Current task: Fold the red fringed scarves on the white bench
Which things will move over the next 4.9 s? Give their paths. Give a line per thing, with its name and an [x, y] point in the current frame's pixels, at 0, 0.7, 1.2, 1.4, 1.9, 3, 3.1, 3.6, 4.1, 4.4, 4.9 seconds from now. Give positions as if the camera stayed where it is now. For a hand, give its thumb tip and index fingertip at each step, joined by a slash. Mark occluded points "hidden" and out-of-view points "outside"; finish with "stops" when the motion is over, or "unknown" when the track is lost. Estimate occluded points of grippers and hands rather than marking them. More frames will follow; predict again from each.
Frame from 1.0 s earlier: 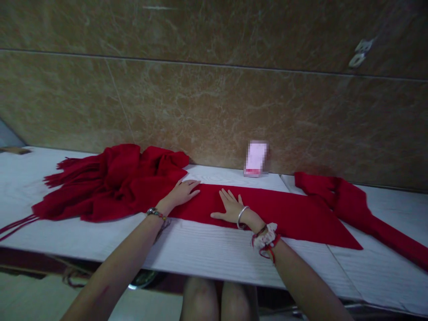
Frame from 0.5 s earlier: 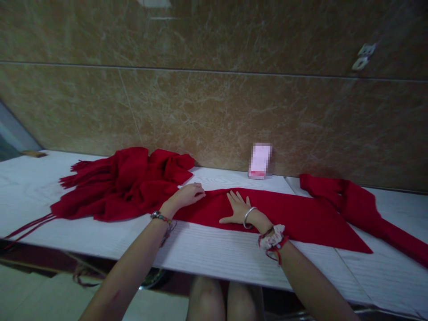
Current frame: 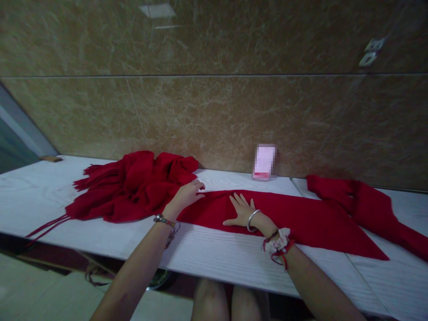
left hand: [201, 196]/[203, 191] [203, 192]/[206, 187] [187, 188]/[182, 186] [181, 188]/[178, 185] [194, 185]/[196, 186] [197, 189]/[198, 186] [192, 188]/[195, 185] [183, 186]/[187, 182] [172, 185]/[175, 182] [170, 185]/[176, 180] [167, 183]/[170, 179]

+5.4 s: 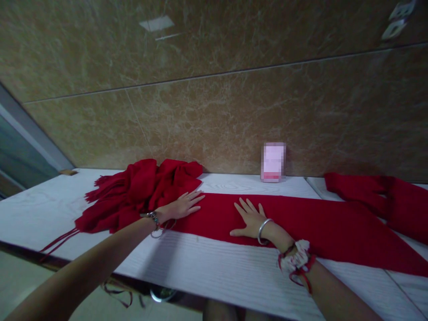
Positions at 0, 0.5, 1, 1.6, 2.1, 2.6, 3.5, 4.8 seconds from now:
long red fringed scarf: [209, 216] [210, 216] [210, 216] [212, 218] [213, 217] [219, 217] [222, 213] [213, 206]
left hand: [199, 208]/[205, 199] [200, 217]/[209, 204] [199, 205]/[199, 200] [203, 210]/[218, 205] [210, 208]/[212, 199] [215, 210]/[216, 198] [209, 210]/[210, 197] [222, 189]/[217, 191]

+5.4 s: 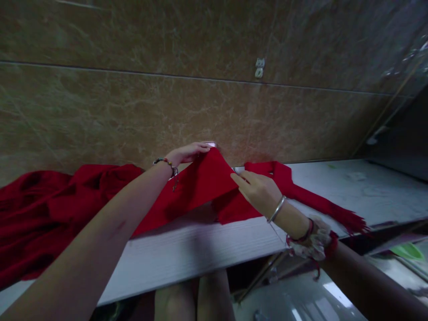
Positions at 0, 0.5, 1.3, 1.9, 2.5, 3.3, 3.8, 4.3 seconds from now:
long red fringed scarf: [197, 183] [231, 205] [229, 215] [227, 212] [212, 199] [201, 221] [196, 212] [188, 213]
left hand: [211, 153]/[214, 151] [252, 170]/[259, 170] [258, 181]/[258, 182] [260, 170]/[260, 173] [261, 179]/[261, 175] [215, 199]/[217, 190] [210, 184]/[210, 184] [178, 210]/[181, 194]
right hand: [238, 182]/[230, 177] [282, 196]/[275, 194] [285, 206]/[272, 201] [289, 192]/[282, 190] [286, 206]/[278, 203] [244, 198]/[246, 187] [234, 199]/[233, 187] [233, 199]/[233, 187]

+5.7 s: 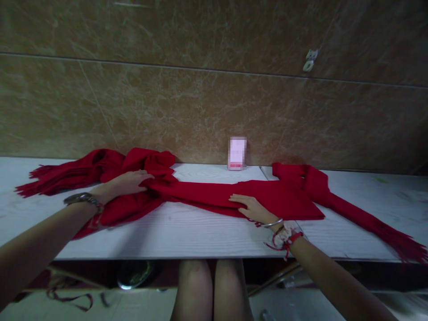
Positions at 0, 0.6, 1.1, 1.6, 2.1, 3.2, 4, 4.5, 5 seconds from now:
long red fringed scarf: [187, 192] [184, 194] [179, 177] [181, 197] [182, 191] [183, 194] [184, 192] [185, 193] [188, 193]
left hand: [148, 188]/[155, 179] [138, 184]/[157, 172] [117, 143]/[124, 142] [181, 176]/[184, 172] [218, 186]/[222, 186] [218, 189]/[223, 186] [226, 181]/[227, 182] [224, 181]/[228, 179] [237, 192]/[246, 189]
right hand: [239, 209]/[226, 200] [232, 216]/[224, 204] [232, 216]/[225, 204] [233, 213]/[226, 208] [245, 179]/[242, 180] [248, 183]/[245, 184] [253, 181]/[249, 181] [252, 179]/[248, 177] [259, 180]/[256, 173]

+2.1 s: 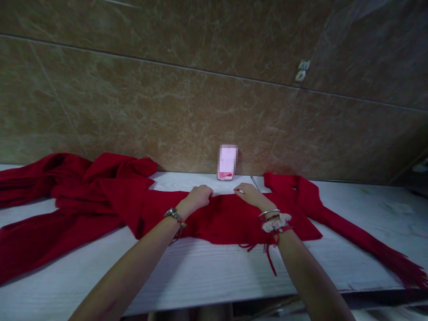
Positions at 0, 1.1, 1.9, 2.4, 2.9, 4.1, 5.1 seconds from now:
left hand: [205, 199]/[209, 200] [204, 204]/[210, 199] [214, 193]/[215, 194] [212, 193]/[216, 191] [226, 207]/[237, 203] [229, 212]/[234, 203] [203, 217]/[213, 216]
right hand: [236, 191]/[232, 193] [239, 196]/[235, 197] [243, 193]/[239, 193] [243, 191]/[239, 189] [250, 193]/[247, 184] [262, 196]/[257, 191] [245, 197]/[243, 190]

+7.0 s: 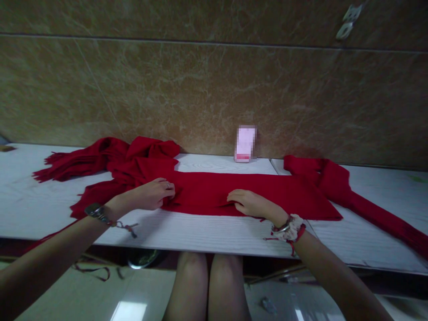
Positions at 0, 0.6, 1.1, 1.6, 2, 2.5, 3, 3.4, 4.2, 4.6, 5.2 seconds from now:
long red fringed scarf: [187, 193] [185, 192] [186, 183] [185, 182] [183, 182] [178, 181] stops
left hand: [163, 199]/[174, 200] [149, 197]/[158, 202] [191, 209]/[202, 202] [221, 197]/[226, 187] [220, 197]/[226, 187] [215, 199]/[220, 186] unknown
right hand: [235, 204]/[224, 204] [237, 205]/[235, 208] [238, 215]/[231, 215] [253, 214]/[237, 195] [267, 208]/[252, 201] [266, 214]/[257, 206] [271, 222]/[263, 206] [250, 195]/[252, 180] [253, 189]/[251, 178] unknown

